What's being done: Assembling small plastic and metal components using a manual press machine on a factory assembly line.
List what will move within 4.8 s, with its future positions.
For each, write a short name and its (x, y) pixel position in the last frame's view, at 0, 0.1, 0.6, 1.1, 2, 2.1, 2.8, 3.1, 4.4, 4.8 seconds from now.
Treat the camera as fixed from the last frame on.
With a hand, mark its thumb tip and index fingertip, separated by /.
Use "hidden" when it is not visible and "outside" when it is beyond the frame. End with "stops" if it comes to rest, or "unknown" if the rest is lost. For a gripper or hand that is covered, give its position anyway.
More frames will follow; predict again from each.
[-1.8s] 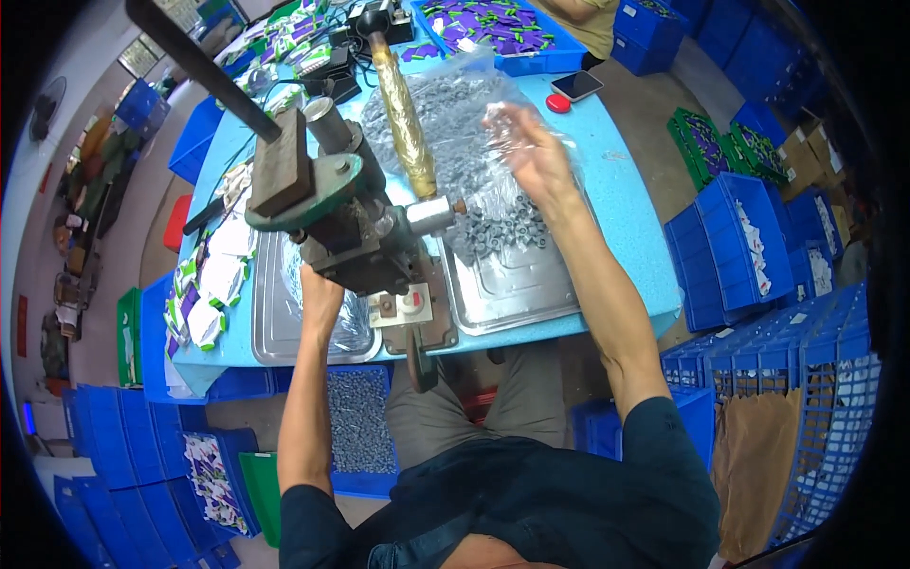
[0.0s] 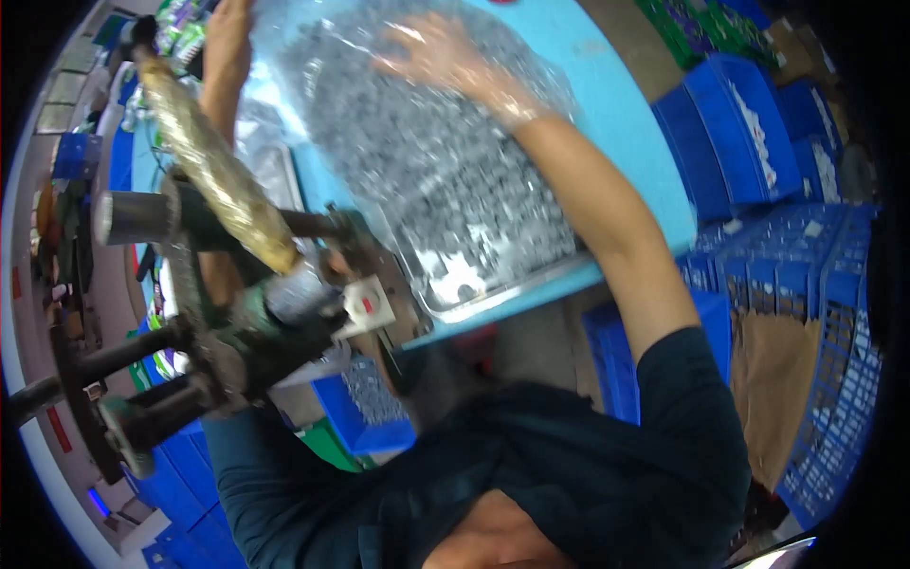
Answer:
clear bag of gray plastic parts: (391, 100) (377, 105) (397, 75) (432, 120) stops
red plastic stool: (476, 346) (476, 346) (476, 346) (476, 346) (476, 346) (476, 346) (545, 386) (531, 373) (502, 345) (518, 335)
left hand: outside (229, 55)/(222, 45) (277, 345)/(274, 330) (551, 308)/(566, 285) (573, 306)/(586, 295) (607, 353)/(619, 349) (490, 307)/(491, 295) (473, 311)/(464, 304) (499, 366)/(494, 348) (526, 354)/(516, 344)
right hand: (366, 69)/(377, 35) (380, 70)/(381, 35) (398, 138)/(402, 112) (596, 157)/(593, 135) (646, 307)/(644, 297) (595, 398)/(593, 393) (514, 428)/(514, 430) (532, 414)/(532, 414) (548, 384)/(544, 380) (622, 334)/(624, 333)

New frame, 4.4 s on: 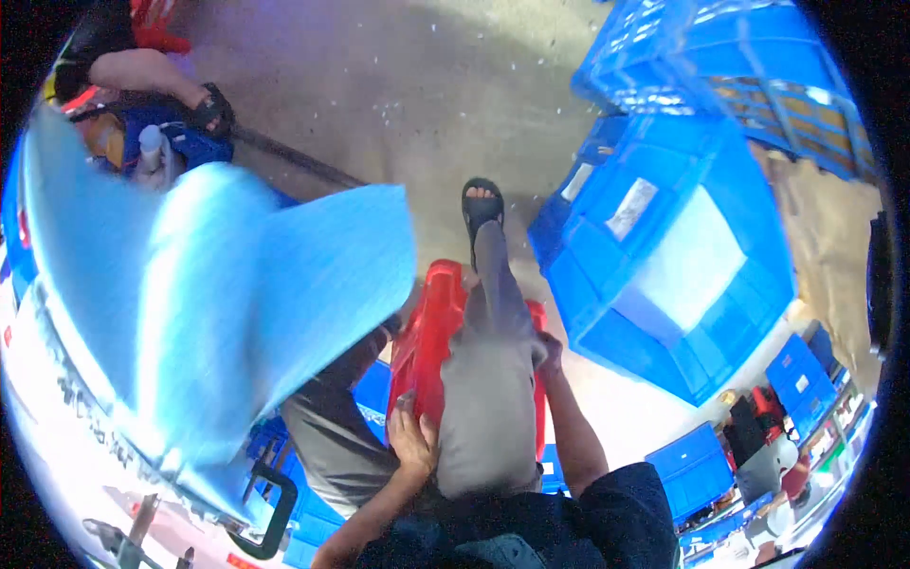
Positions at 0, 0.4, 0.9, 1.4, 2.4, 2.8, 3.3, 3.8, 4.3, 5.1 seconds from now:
red plastic stool: (444, 349) (397, 397) (397, 420) stops
left hand: (424, 413)/(409, 393) (418, 417)/(409, 400) (258, 524)/(243, 523) (244, 501)/(240, 503) (212, 522)/(202, 508) (203, 510)/(202, 504) (205, 513)/(202, 510) (202, 507)/(201, 501) (251, 503)/(239, 500) (228, 519)/(217, 507)
right hand: (544, 332)/(538, 328) (484, 409)/(490, 401) (212, 519)/(205, 505) (203, 510)/(192, 498) (212, 508)/(200, 498) (211, 506)/(194, 492) unknown

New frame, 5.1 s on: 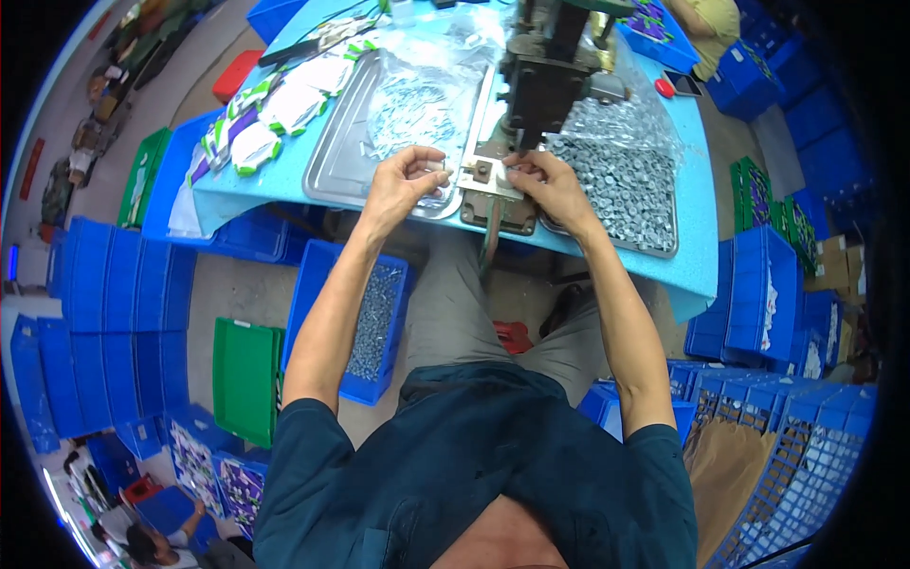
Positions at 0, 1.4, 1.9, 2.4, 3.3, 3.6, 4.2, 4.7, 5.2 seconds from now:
tape-wrapped press lever: (606, 53) (596, 40) outside (601, 48) stops
left hand: (446, 173)/(444, 158) (503, 163)/(496, 158) (518, 164)/(506, 160) (418, 184)/(420, 174) (428, 182)/(425, 176) (432, 179)/(432, 173) (468, 162)/(467, 160) (488, 159)/(488, 156) (505, 162)/(503, 160)
right hand: (511, 178)/(508, 164) outside (672, 3)/outside (578, 200)/(571, 185) (565, 178)/(572, 171) (526, 174)/(535, 163) (503, 172)/(514, 160) stops

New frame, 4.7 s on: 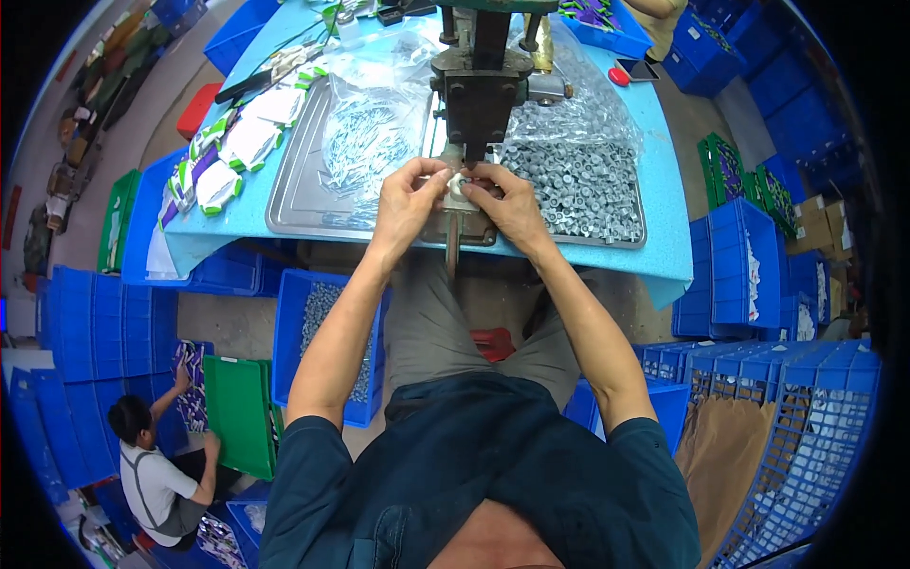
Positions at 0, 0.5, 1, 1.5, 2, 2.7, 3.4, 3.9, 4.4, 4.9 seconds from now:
tape-wrapped press lever: (543, 43) (543, 43) (543, 46) (542, 47) (542, 47) (542, 47) (542, 47) (513, 46) (545, 49) (545, 49)
left hand: (443, 175)/(444, 171) (461, 175)/(459, 173) (474, 180)/(467, 174) (446, 183)/(441, 181) (387, 211)/(391, 200) (437, 175)/(439, 171) (462, 174)/(460, 172) (455, 182)/(449, 178) (439, 187)/(431, 183) (375, 208)/(369, 203)
right hand: (465, 190)/(468, 174) (463, 190)/(467, 173) outside (583, 62)/(585, 59) (526, 212)/(529, 209) (472, 194)/(471, 185) (479, 200)/(471, 187) outside (617, 95)/(587, 97) (539, 215)/(537, 205)

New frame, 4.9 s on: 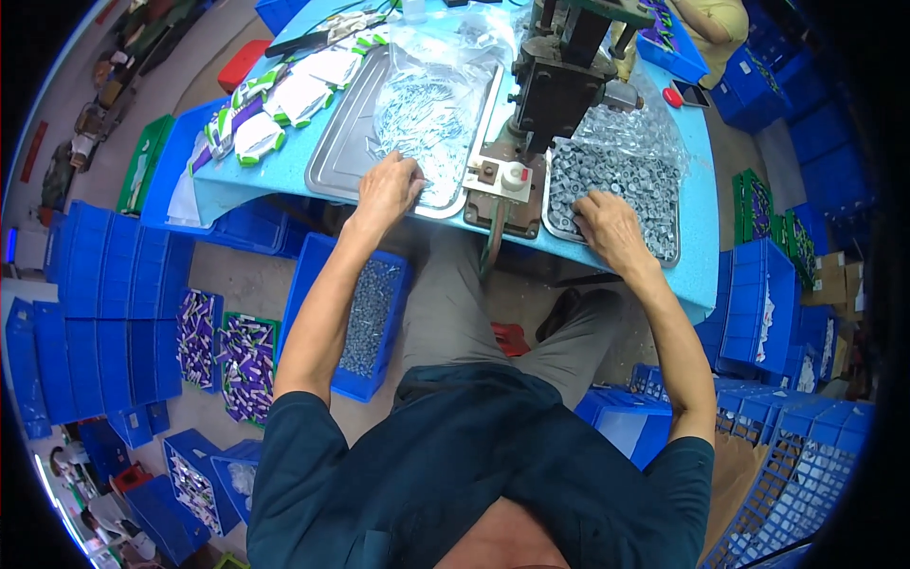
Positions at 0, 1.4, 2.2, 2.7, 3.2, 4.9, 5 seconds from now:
left hand: (419, 183)/(414, 177) (512, 159)/(511, 159) (508, 170)/(496, 165) (472, 180)/(466, 172) (425, 185)/(422, 180) (522, 167)/(515, 162) (525, 169)/(517, 164)
right hand: (581, 218)/(581, 208) (523, 198)/(517, 177) outside (637, 120)/(629, 113) (574, 220)/(574, 206) (548, 182)/(531, 168) (602, 113)/(576, 104)

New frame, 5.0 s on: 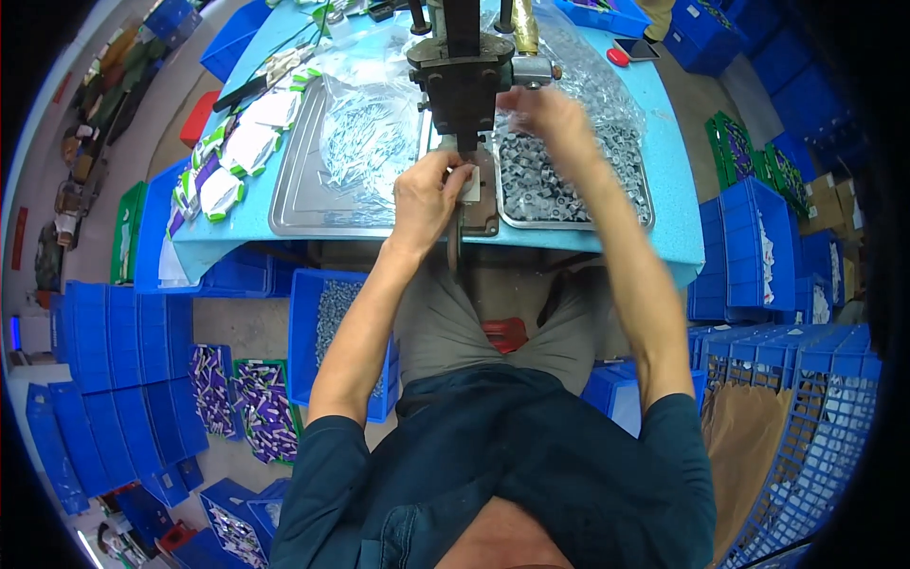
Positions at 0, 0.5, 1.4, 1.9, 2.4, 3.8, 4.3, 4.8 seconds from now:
tape-wrapped press lever: (525, 26) (518, 25) (537, 31) (537, 31) (537, 31) (537, 31) (525, 30) (550, 31)
left hand: (469, 168)/(460, 165) (466, 174)/(453, 164) (377, 208)/(372, 204) (390, 199)/(394, 189) (421, 179)/(424, 179) (473, 166)/(459, 164) (464, 170)/(452, 166) (383, 206)/(386, 193)
right hand: (532, 92)/(503, 90) outside (544, 209)/(534, 194) (532, 208)/(535, 194) (541, 184)/(546, 178) outside outside (519, 193)/(513, 181)

